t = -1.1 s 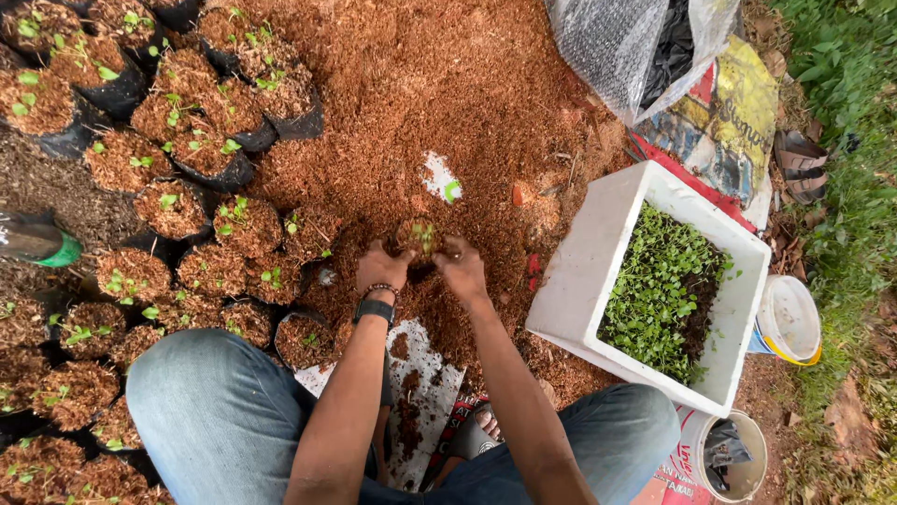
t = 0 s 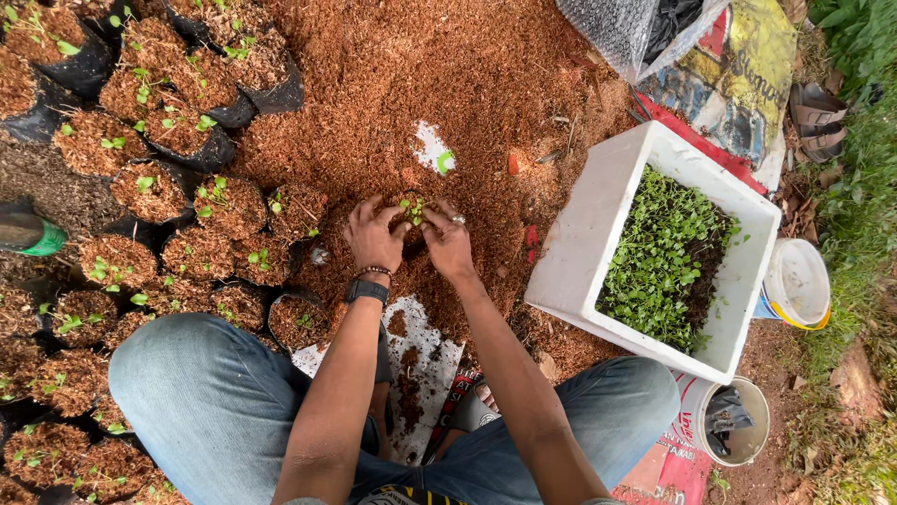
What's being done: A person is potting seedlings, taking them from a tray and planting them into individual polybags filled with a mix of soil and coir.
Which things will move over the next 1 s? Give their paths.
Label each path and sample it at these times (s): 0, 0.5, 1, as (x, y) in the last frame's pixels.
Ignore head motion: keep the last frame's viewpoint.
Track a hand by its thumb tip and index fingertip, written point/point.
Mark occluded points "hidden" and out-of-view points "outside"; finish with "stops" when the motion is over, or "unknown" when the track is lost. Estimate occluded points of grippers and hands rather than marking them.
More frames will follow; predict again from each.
right hand: (425, 235)/(421, 217) (430, 234)/(416, 211) (442, 211)/(429, 167)

